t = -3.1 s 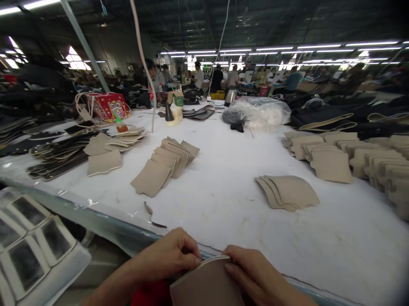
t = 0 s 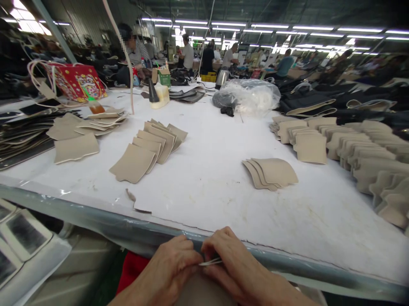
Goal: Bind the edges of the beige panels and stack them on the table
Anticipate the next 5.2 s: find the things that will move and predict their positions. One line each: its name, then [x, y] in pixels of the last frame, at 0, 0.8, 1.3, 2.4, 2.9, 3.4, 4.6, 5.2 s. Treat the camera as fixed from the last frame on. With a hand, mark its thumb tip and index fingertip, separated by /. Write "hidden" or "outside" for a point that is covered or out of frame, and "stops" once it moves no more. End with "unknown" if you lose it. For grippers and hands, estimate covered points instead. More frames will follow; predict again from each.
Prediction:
beige panel: [203, 287] [213, 290] [206, 287] hidden hidden [288, 167] stops
beige panel: [132, 164] [132, 164] [132, 164] [132, 164] [135, 164] [135, 165] [192, 254] [186, 258]
left hand: [199, 263]/[197, 282] [211, 266]/[207, 276] [187, 258]/[184, 273] unknown
right hand: [211, 269]/[209, 266] [222, 266]/[228, 271] [228, 266]/[244, 278] unknown

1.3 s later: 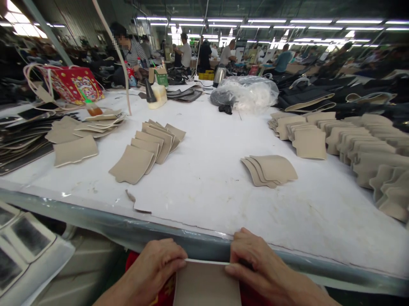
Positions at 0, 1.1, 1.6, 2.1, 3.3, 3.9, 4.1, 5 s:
beige panel: [207, 285] hidden hidden [287, 164] stops
beige panel: [132, 165] [132, 165] [135, 165] [135, 166] [192, 253] [186, 257] [186, 258] [189, 260]

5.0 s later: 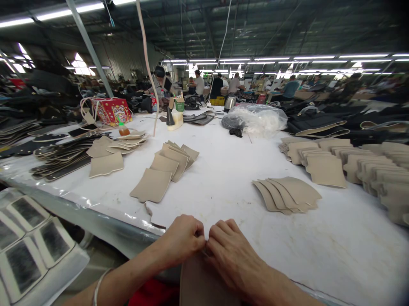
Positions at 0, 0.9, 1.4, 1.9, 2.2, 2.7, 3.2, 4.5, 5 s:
beige panel: [201, 282] outside outside outside outside outside outside hidden hidden
beige panel: [151, 186] [151, 186] [151, 186] [151, 186] [151, 186] [151, 186] [151, 186] [151, 183] [150, 171]
left hand: [198, 240]/[197, 248] [186, 301]/[195, 304] [188, 297]/outside [211, 293]/outside [211, 292]/[214, 305] [204, 294]/[208, 305] [227, 303]/outside [164, 195]/[158, 181] [154, 187]/[160, 186]
right hand: [206, 255]/[209, 257] [217, 291]/[210, 294] [220, 293]/[212, 302] [230, 305]/[225, 291] [227, 302]/[228, 302] [240, 299]/outside outside unknown

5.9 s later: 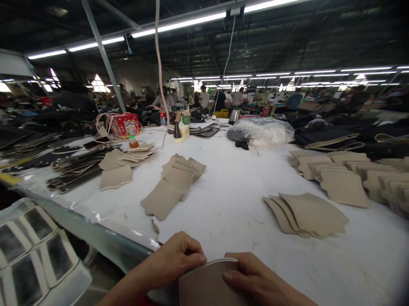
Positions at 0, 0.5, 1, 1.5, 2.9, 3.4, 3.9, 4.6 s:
beige panel: [210, 286] [206, 305] outside outside outside outside outside outside
left hand: [204, 263]/[203, 276] [206, 279]/[206, 286] [209, 284]/[209, 292] [209, 287]/[208, 295] outside outside outside outside
right hand: [223, 276]/[224, 286] [231, 288]/[217, 280] [222, 282]/[220, 297] [220, 285]/[221, 295] outside outside outside outside

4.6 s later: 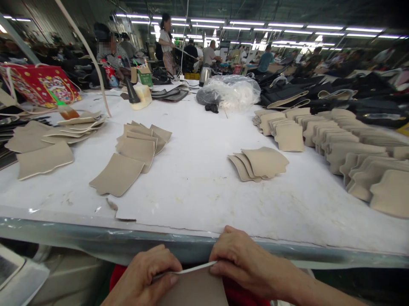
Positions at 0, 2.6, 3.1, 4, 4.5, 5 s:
beige panel: [194, 288] [271, 162] stops
beige panel: [118, 175] [123, 177] [178, 232] [175, 261] [172, 263] [182, 283]
left hand: [180, 271]/[179, 286] [119, 163]/[126, 167] [171, 214]/[171, 223] [174, 237]/[172, 245] [170, 234]/[171, 241] [191, 253]/[190, 264]

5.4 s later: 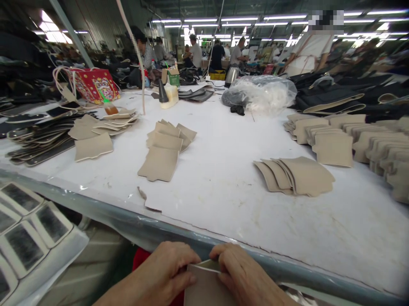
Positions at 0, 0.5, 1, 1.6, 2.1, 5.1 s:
beige panel: [206, 286] [209, 292] [217, 293] [226, 290] [237, 293] hidden
left hand: [189, 280]/[199, 284] [191, 283]/[209, 292] [214, 276]/[215, 288] [212, 274]/[207, 287] [236, 274]/[227, 292] unknown
right hand: [227, 271]/[219, 276] [227, 275]/[226, 287] [233, 278]/[230, 279] [240, 279]/[237, 276] [239, 279]/[244, 281] [222, 147]/[223, 147]

